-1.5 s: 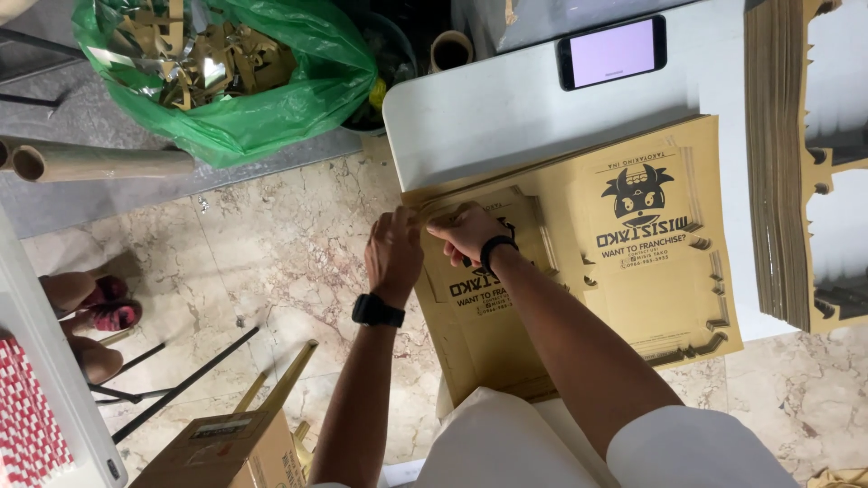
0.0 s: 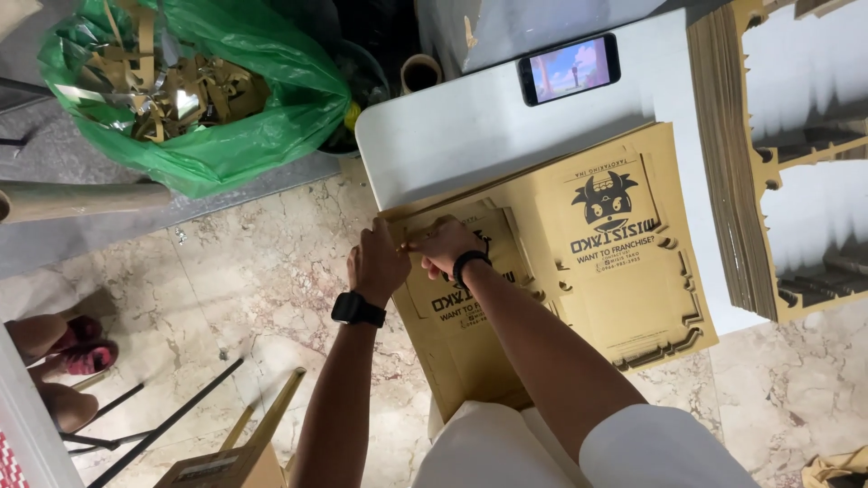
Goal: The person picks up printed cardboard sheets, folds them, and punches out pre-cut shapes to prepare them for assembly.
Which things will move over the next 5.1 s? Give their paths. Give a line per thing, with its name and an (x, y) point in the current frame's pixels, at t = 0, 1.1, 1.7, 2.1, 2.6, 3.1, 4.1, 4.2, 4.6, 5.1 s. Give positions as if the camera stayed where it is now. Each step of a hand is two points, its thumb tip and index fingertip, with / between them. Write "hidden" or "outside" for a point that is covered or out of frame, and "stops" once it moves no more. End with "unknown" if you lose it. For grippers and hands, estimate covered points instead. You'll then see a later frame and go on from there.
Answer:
stack of printed brown cardboard sheets: (545, 268) (551, 265) (549, 266) (551, 268) (550, 268) (550, 269) (554, 281) (551, 267) (544, 279) (531, 295)
left hand: (405, 249)/(388, 233) (395, 254)/(385, 239) (405, 249)/(387, 234) (403, 246)/(391, 234) (410, 248)/(407, 230) (402, 239)/(388, 230) (424, 263)/(402, 253) (407, 267)/(381, 264) (406, 270)/(409, 262) (394, 279)/(414, 276)
right hand: (406, 244)/(426, 247) (413, 242)/(421, 257) (401, 241)/(424, 260) (410, 243)/(426, 251) (421, 246)/(426, 264) (404, 239)/(421, 254) (434, 249)/(442, 258) (408, 243)/(423, 261) (432, 307)/(450, 323) (428, 335)/(453, 349)

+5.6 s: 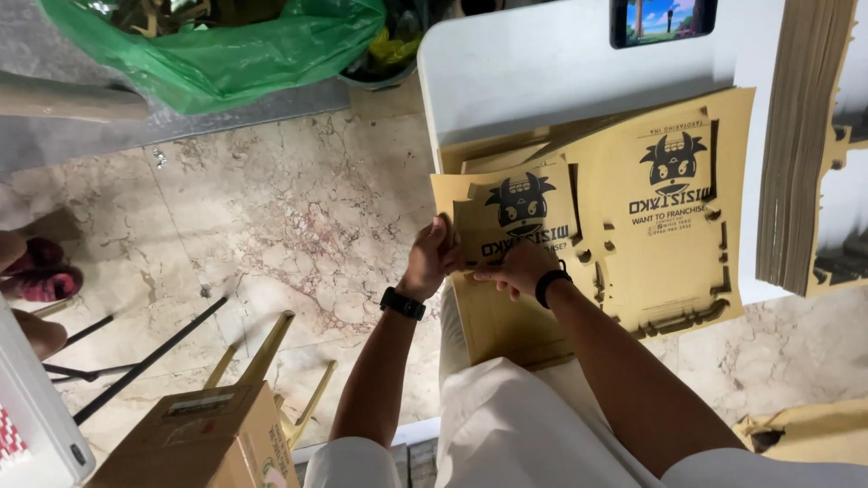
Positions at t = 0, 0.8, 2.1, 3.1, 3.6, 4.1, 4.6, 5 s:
stack of printed brown cardboard sheets: (594, 228) (606, 225) (617, 243) (609, 243) (609, 237) (606, 239) stops
left hand: (441, 210)/(452, 241) (482, 255)/(483, 252) (467, 295)/(454, 288) (470, 299)/(449, 293) (475, 308)/(464, 297) (489, 299)/(461, 291) (482, 298)/(476, 283) (482, 270)/(459, 266)
right hand: (472, 274)/(498, 288) (489, 278)/(499, 288) (487, 319)/(503, 329) (489, 322)/(502, 332) (498, 319)/(505, 327) (501, 301)/(508, 312) (501, 294)/(515, 312) (486, 276)/(491, 296)

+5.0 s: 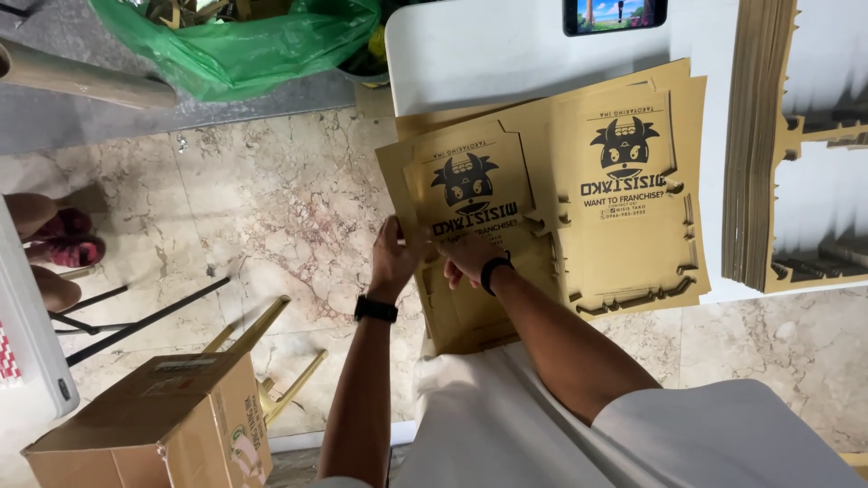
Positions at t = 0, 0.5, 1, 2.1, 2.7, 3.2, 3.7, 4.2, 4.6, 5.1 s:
left hand: (433, 236)/(414, 233) (410, 215)/(419, 235) (409, 217)/(403, 215) (446, 307)/(433, 293) (437, 307)/(412, 301) (452, 338)/(420, 326) (443, 312)/(432, 314) (441, 319)/(434, 313) (434, 330)/(422, 335) (459, 329)/(457, 328)
right hand: (436, 242)/(442, 264) (443, 254)/(442, 270) (430, 245)/(438, 265) (442, 307)/(455, 320) (450, 307)/(463, 315) (445, 310)/(471, 324) (439, 331)/(461, 333) (440, 311)/(448, 329) (443, 321)/(458, 325) (449, 337)/(477, 332)

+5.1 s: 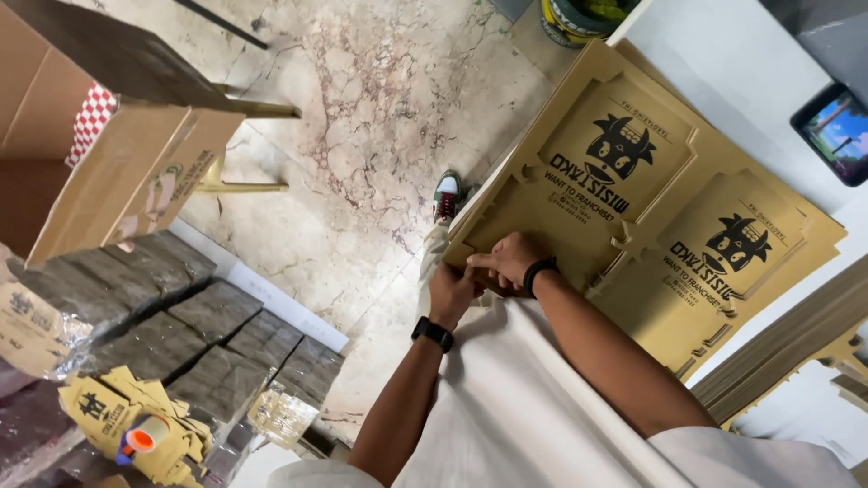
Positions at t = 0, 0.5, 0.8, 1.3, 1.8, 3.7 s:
stack of printed brown cardboard sheets: (640, 228) (629, 221) (629, 216) (631, 215) (627, 236) (599, 245)
left hand: (481, 261)/(472, 260) (470, 258)/(468, 265) (475, 264)/(471, 269) (472, 266)/(452, 272) (455, 261)/(443, 275) (483, 296)/(466, 292)
right hand: (467, 260)/(491, 277) (463, 259)/(487, 274) (463, 254)/(486, 271) (470, 264)/(486, 275) (493, 248)/(505, 268) (438, 279)/(454, 266)

